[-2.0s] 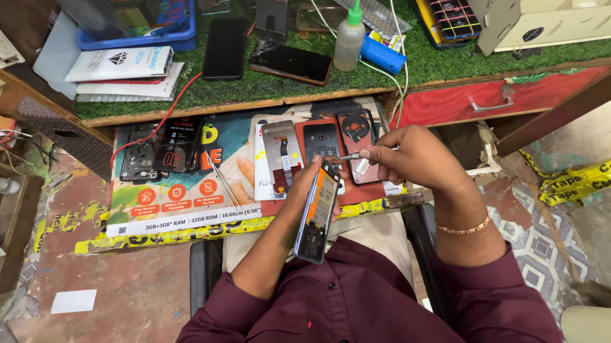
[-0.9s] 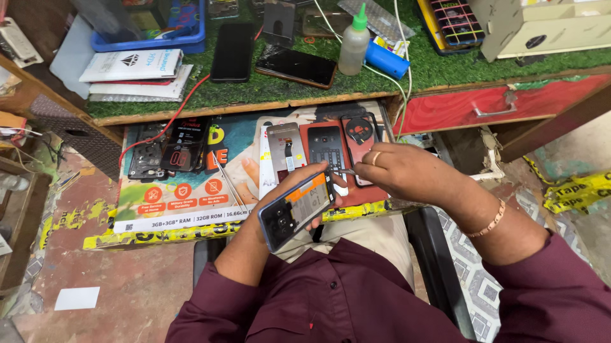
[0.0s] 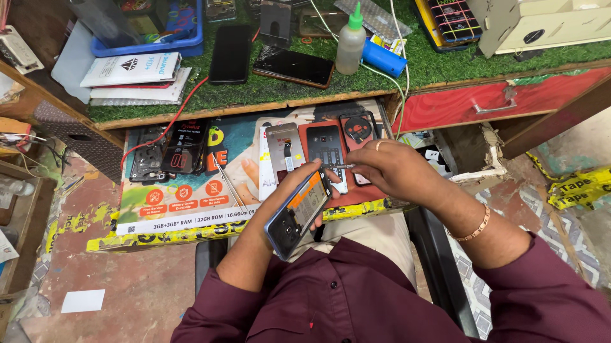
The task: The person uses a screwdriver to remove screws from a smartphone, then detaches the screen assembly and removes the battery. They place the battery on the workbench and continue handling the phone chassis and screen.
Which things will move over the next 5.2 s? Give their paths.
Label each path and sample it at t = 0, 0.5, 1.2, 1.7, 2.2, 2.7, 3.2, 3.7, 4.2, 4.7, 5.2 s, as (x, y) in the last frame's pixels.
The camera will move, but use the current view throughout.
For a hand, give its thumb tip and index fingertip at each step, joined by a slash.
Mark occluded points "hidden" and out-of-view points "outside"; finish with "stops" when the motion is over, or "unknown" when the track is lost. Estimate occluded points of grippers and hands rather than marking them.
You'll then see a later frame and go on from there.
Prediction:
silver precision screwdriver: (347, 166) (347, 163) (346, 160) (351, 150) (352, 133) (347, 136) (350, 138) (354, 137) (353, 139) (356, 138) (360, 138)
right hand: (359, 173)/(349, 160) (366, 164)/(356, 159) (353, 168)/(355, 158) (350, 142)/(349, 137) (334, 141)/(369, 113) (340, 144)/(366, 118) (336, 149)/(371, 120) (352, 140)/(381, 112) (351, 140)/(381, 112) (353, 139)/(382, 115) (360, 139)/(391, 118)

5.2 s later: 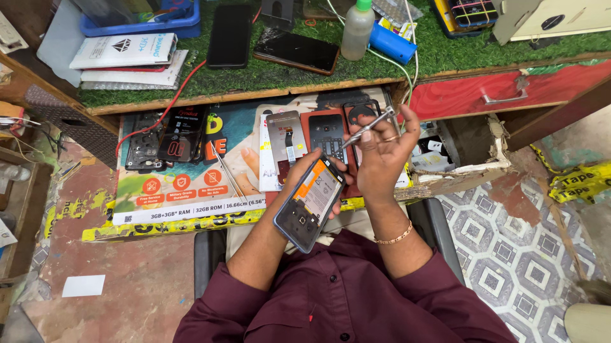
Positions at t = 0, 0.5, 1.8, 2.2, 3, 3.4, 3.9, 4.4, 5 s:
left hand: (317, 149)/(344, 167) (311, 146)/(346, 154) (319, 148)/(352, 167) (319, 149)/(348, 167) (320, 149)/(351, 156) (321, 149)/(350, 152) (321, 146)/(352, 152) (316, 146)/(350, 153) (314, 146)/(343, 162)
right hand: (365, 132)/(398, 110) (357, 134)/(389, 113) (352, 137)/(390, 120) (346, 143)/(386, 119) (359, 138)/(385, 113) (355, 138)/(381, 111) (358, 137)/(383, 108) (349, 137)/(386, 110) (356, 135)/(384, 112)

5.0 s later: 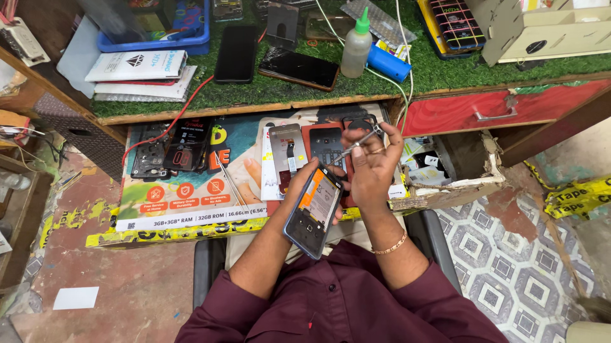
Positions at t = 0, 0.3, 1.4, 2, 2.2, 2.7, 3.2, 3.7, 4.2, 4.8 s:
blue smartphone with cracked screen and open back: (313, 211) (312, 210) (310, 211) (308, 210) (309, 210) (309, 211) (313, 202) (309, 181) (314, 157) (334, 133)
silver precision screwdriver: (355, 145) (355, 144) (354, 144) (360, 145) (364, 136) (338, 154) (347, 148) (339, 162) (332, 197) (332, 197)
left hand: (314, 158)/(342, 174) (313, 157)/(340, 174) (310, 158)/(339, 174) (309, 158)/(335, 156) (308, 158)/(335, 153) (318, 151)/(336, 171) (332, 147)/(345, 150) (329, 134)/(317, 141) (327, 117)/(297, 108) (305, 120)/(312, 106)
right hand: (354, 147)/(380, 126) (356, 148)/(380, 127) (347, 151)/(379, 125) (357, 146)/(387, 124) (359, 152)/(383, 123) (327, 167)/(333, 165) (336, 160)/(332, 158) (337, 169)/(339, 162) (344, 179)/(339, 168) (347, 166)/(344, 152)

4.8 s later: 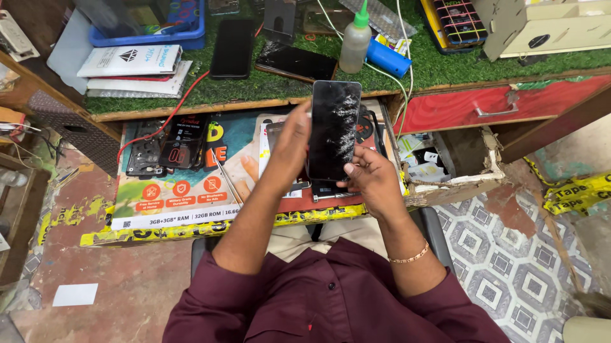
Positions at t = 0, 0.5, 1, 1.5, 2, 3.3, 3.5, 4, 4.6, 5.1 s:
blue smartphone with cracked screen and open back: (334, 131) (316, 135) (311, 139) (315, 146) (323, 156) (330, 159) (329, 165) (323, 175) (318, 188) (318, 193)
left hand: (305, 118)/(312, 104) (330, 149)/(306, 108) (326, 155)/(298, 111) (319, 152)/(302, 118) (321, 154)/(306, 123) (326, 190)/(322, 133) (317, 194)/(327, 141) (305, 199)/(327, 149) (296, 208)/(325, 164) (292, 204)/(330, 168)
right hand: (347, 165)/(345, 151) (335, 174)/(325, 154) (331, 182)/(325, 150) (328, 172)/(325, 135) (342, 151)/(348, 116) (360, 164)/(350, 134) (359, 156)/(347, 139) (355, 161)/(344, 151) (356, 175)/(352, 152) (357, 184)/(350, 154)

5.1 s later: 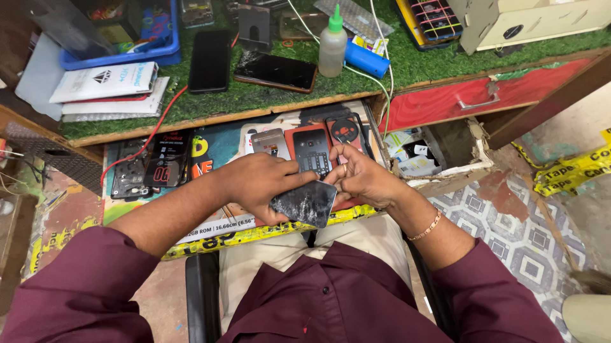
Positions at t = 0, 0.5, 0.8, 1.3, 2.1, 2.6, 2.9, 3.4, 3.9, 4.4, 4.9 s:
blue smartphone with cracked screen and open back: (304, 203) (304, 210) (303, 201) (299, 139) (307, 147) (314, 158) (312, 168) (305, 180) (310, 171) (329, 155) (333, 160)
left hand: (278, 217)/(312, 177) (273, 223)/(320, 188) (271, 208)/(323, 180) (304, 143)/(310, 140) (316, 157)/(314, 151) (321, 171)/(323, 161) (315, 183)/(316, 173) (307, 194)/(311, 183) (297, 163)/(312, 170) (291, 179)/(303, 162) (304, 188)/(308, 166)
right hand: (342, 190)/(332, 160) (337, 204)/(320, 174) (337, 202)/(309, 164) (332, 174)/(320, 141) (333, 178)/(323, 150) (338, 165)/(339, 113) (334, 160)/(334, 112) (334, 151)/(325, 134) (333, 155)/(327, 128) (355, 143)/(353, 117) (347, 135)/(351, 128)

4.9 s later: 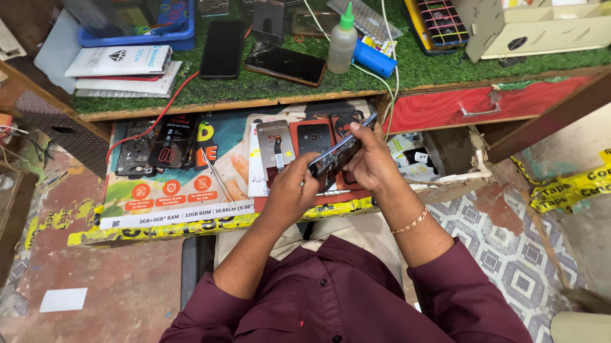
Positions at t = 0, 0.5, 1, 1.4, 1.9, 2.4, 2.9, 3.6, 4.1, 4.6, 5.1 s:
blue smartphone with cracked screen and open back: (341, 151) (343, 149) (333, 154) (337, 150) (334, 151) (334, 141) (323, 155) (318, 151) (309, 152) (301, 154) (295, 139)
left hand: (311, 174)/(316, 154) (316, 183)/(318, 156) (305, 181)/(309, 153) (301, 175)/(307, 156) (301, 162)/(318, 158) (306, 163)/(321, 165) (306, 157)/(318, 151) (300, 146)/(301, 115) (291, 148)/(297, 128) (282, 150)/(291, 144) (259, 149)/(270, 140)
right hand: (356, 127)/(361, 122) (364, 114)/(354, 119) (358, 116)/(341, 123) (358, 117)/(354, 120) (346, 127)/(359, 115) (322, 158)/(361, 105) (319, 163)/(340, 99) (310, 177)/(325, 107) (308, 180)/(317, 110) (309, 187)/(303, 121) (303, 171)/(325, 114)

